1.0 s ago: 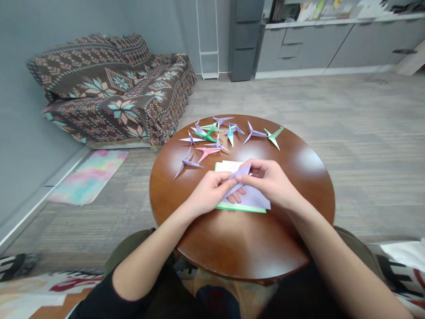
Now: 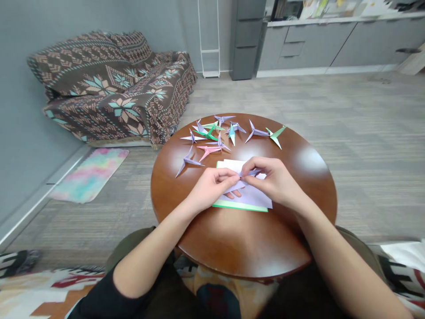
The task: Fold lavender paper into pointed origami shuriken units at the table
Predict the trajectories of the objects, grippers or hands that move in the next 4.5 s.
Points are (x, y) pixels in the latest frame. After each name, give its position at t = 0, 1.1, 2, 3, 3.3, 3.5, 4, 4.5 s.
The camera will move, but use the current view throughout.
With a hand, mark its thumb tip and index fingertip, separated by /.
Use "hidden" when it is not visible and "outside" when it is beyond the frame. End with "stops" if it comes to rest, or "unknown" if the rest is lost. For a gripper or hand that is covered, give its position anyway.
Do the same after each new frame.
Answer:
lavender origami paper piece: (241, 178) (239, 186) (240, 188) (236, 168) stops
left hand: (247, 179)/(245, 183) (247, 182)/(245, 185) (247, 184)/(241, 190) (242, 170)/(236, 171) (242, 171)/(237, 170) (242, 172)/(235, 172) (241, 172)/(234, 176) (240, 170)/(234, 176)
right hand: (243, 177)/(244, 179) (244, 176)/(245, 164) (238, 177)/(246, 176) (234, 176)/(237, 170) (235, 177)/(238, 171) (234, 177)/(240, 169) (232, 177)/(248, 172) (232, 176)/(241, 170)

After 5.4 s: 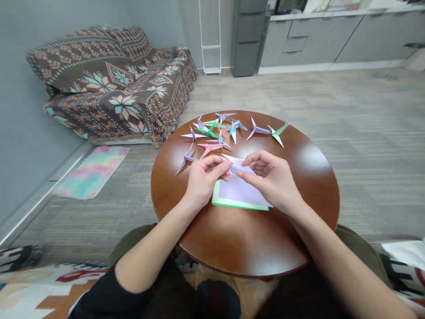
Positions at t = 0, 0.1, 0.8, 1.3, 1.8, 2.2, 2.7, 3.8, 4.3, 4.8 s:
lavender origami paper piece: (237, 167) (237, 168) (237, 167) (237, 168) (233, 170) (231, 181) (233, 184) (232, 186) stops
left hand: (235, 164)/(229, 170) (233, 162)/(227, 166) (239, 169)/(231, 164) (237, 167)/(229, 165) (234, 161)/(230, 164) (238, 172)/(238, 161) (246, 171)/(234, 174) (245, 174)/(236, 178) stops
right hand: (234, 173)/(244, 169) (234, 175)/(244, 169) (238, 172)/(243, 171) (237, 172)/(242, 169) (239, 170)/(235, 172) (239, 169)/(240, 166) (239, 169)/(244, 172) (242, 164)/(241, 173) (241, 171)/(243, 175) (241, 172)/(242, 176)

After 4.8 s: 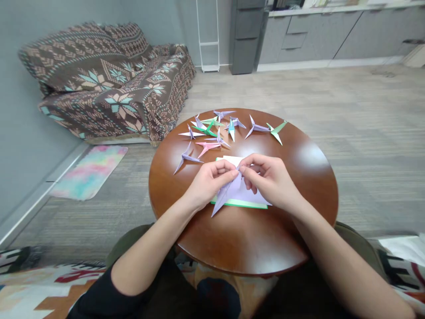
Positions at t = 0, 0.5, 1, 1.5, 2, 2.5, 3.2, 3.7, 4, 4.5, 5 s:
lavender origami paper piece: (228, 186) (232, 180) (230, 183) (232, 174) (233, 177) (236, 180) (231, 179) (226, 177) (232, 176) (228, 191) (229, 189)
left hand: (244, 172)/(236, 178) (240, 172)/(236, 178) (242, 173)/(235, 178) (235, 174)/(232, 173) (236, 181)/(233, 178) (241, 186)/(236, 187) (230, 182)/(222, 183) (224, 178)/(215, 179) (237, 178)/(228, 179) (242, 178)/(237, 185) (242, 175)/(236, 185)
right hand: (239, 170)/(240, 175) (236, 170)/(241, 175) (238, 167)/(240, 174) (241, 169)/(243, 174) (241, 177)/(242, 180) (241, 181)/(240, 186) (247, 180)/(245, 184) (248, 167)/(245, 172) (238, 175)/(241, 178) (233, 181)/(243, 185) (243, 163)/(248, 183)

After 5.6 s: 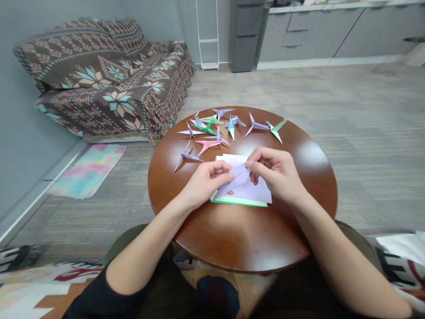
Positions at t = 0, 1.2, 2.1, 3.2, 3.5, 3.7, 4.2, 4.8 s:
lavender origami paper piece: (234, 176) (231, 160) (225, 157) (225, 160) (225, 160) (226, 158) (229, 167) (230, 171)
left hand: (240, 178)/(233, 178) (230, 160)/(222, 159) (235, 168)/(229, 170) (233, 171)/(230, 170) (233, 168)/(233, 160) (235, 168)/(231, 164) (228, 170)/(229, 150) (236, 179)/(237, 182)
right hand: (244, 164)/(251, 173) (243, 170)/(238, 166) (234, 169)/(240, 172) (232, 172)/(244, 167) (234, 170)/(239, 168) (233, 170)/(237, 169) (243, 170)/(242, 174) (235, 175)/(236, 176)

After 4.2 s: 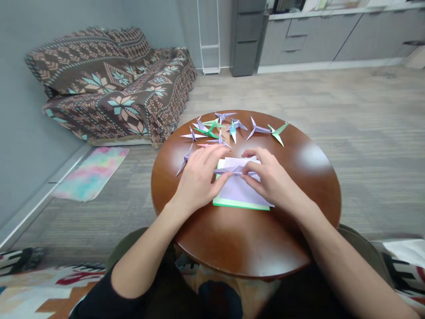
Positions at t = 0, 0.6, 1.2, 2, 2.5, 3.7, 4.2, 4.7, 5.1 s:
lavender origami paper piece: (232, 170) (233, 175) (235, 175) (233, 180) (245, 182) (241, 184) (240, 178) (238, 179) (236, 176)
left hand: (231, 174)/(232, 154) (239, 182)/(240, 186) (240, 181)/(237, 184) (246, 185)/(236, 184) (246, 175)/(245, 168) (230, 161)/(228, 165) (242, 176)/(234, 175) (238, 178)/(234, 180) (228, 175)/(225, 177)
right hand: (245, 174)/(245, 178) (238, 179)/(240, 179) (237, 174)/(242, 176) (259, 150)/(263, 158) (246, 170)/(251, 175) (239, 178)/(245, 184) (240, 176)/(244, 181) (240, 180)/(242, 184) (247, 177)/(247, 180)

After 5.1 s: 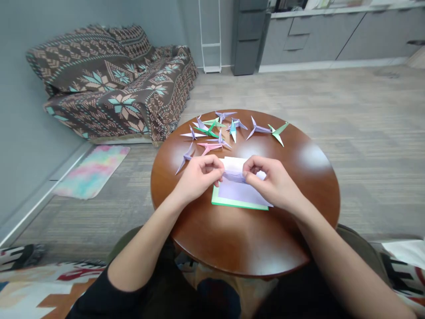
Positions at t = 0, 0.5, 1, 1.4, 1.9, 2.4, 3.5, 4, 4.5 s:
lavender origami paper piece: (235, 175) (236, 170) (238, 179) (236, 176) (233, 178) (238, 171) (236, 176) (230, 186) (235, 172)
left hand: (227, 174)/(224, 176) (224, 171)/(222, 167) (243, 178)/(237, 178) (232, 170)/(227, 171) (222, 181)/(222, 180) (242, 175)/(235, 175) (238, 179)/(234, 176) (242, 181)/(237, 180) (241, 173)/(236, 175)
right hand: (246, 176)/(246, 179) (247, 171)/(246, 175) (240, 179)/(242, 182) (245, 178)/(246, 181) (243, 179)/(244, 184) (240, 170)/(243, 176) (241, 175)/(238, 176) (242, 180)/(239, 180) (244, 163)/(255, 154)

